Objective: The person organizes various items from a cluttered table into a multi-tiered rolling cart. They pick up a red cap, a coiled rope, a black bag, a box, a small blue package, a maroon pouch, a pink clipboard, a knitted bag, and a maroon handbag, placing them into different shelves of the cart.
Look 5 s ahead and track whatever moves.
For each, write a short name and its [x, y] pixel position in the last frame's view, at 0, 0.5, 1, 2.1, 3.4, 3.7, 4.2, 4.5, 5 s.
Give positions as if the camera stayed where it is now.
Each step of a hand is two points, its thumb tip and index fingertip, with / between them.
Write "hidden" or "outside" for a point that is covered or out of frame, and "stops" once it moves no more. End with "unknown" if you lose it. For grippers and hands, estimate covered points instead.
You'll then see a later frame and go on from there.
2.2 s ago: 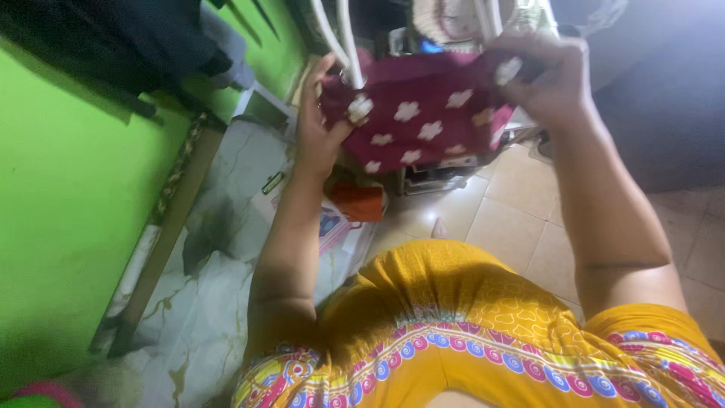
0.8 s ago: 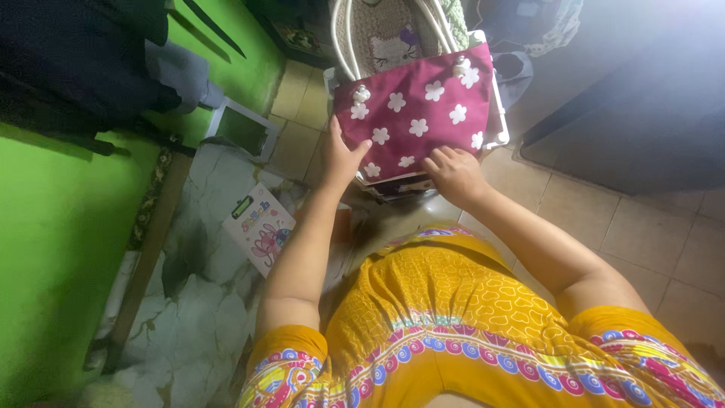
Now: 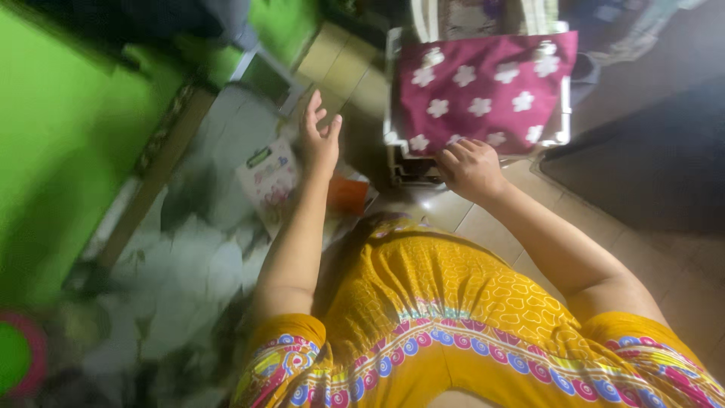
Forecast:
maroon handbag with white flowers: [481, 95] [452, 85] [452, 85] [452, 85] [452, 85] [452, 85] [452, 85] [452, 85] [442, 81]
pink Stitch clipboard: [272, 184] [272, 184] [272, 184] [269, 183] [253, 99] [350, 39] outside outside outside
beige knitted Hello Kitty bag: [473, 18] [473, 18] [473, 18] [473, 18] [473, 18] [473, 18] [473, 18] outside outside
left hand: [338, 118]/[316, 91] [227, 200]/[211, 191] [249, 211]/[248, 215] [269, 210]/[243, 220] [206, 146]/[222, 146] [251, 87]/[264, 74] outside outside [391, 8]/outside
right hand: [439, 164]/[443, 160] [326, 186]/[324, 182] [302, 201]/[302, 199] [327, 206]/[326, 201] [282, 120]/[281, 111] [395, 82]/[396, 72] outside outside outside

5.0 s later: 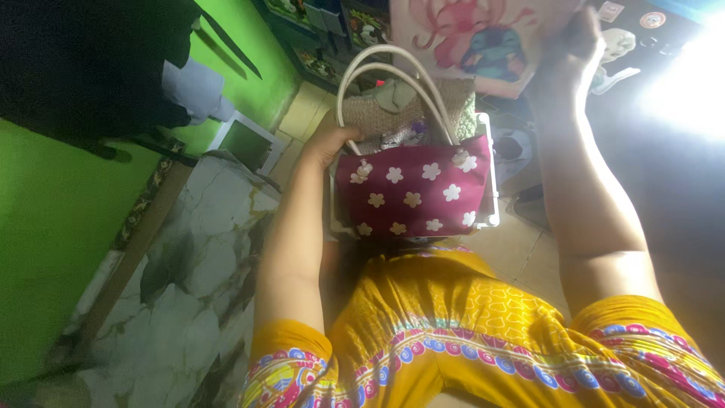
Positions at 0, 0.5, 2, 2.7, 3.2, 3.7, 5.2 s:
maroon handbag with white flowers: [412, 190] [420, 191] [421, 182] [420, 178] [413, 160] stops
pink Stitch clipboard: [481, 20] [434, 26] [428, 40] [414, 35] [420, 29] [420, 29] hidden
beige knitted Hello Kitty bag: [397, 117] [401, 119] [402, 107] [399, 104] [399, 99] [399, 99] hidden
left hand: [359, 134]/[361, 116] [366, 142]/[368, 120] [362, 106]/[360, 128] [357, 114]/[357, 119] [337, 112]/[335, 105] [313, 119]/[326, 110] [268, 307]/[272, 301]
right hand: [554, 25]/[555, 17] [494, 44]/[493, 23] [485, 79]/[481, 81] [480, 71]/[477, 75] [478, 84]/[474, 64] [481, 77]/[487, 48] [315, 266]/[305, 259]

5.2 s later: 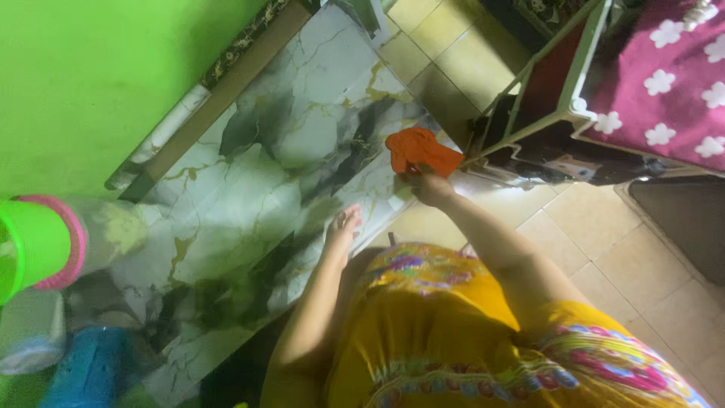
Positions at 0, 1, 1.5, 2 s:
small orange fabric bag: [423, 153] [459, 177] [457, 195] [397, 197]
left hand: [355, 214]/[357, 207] [450, 169]/[464, 177] [441, 166]/[457, 174] [408, 198]/[398, 190]
right hand: [412, 188]/[402, 175] [454, 172]/[474, 153] [481, 224]/[473, 206] [573, 277]/[569, 271]

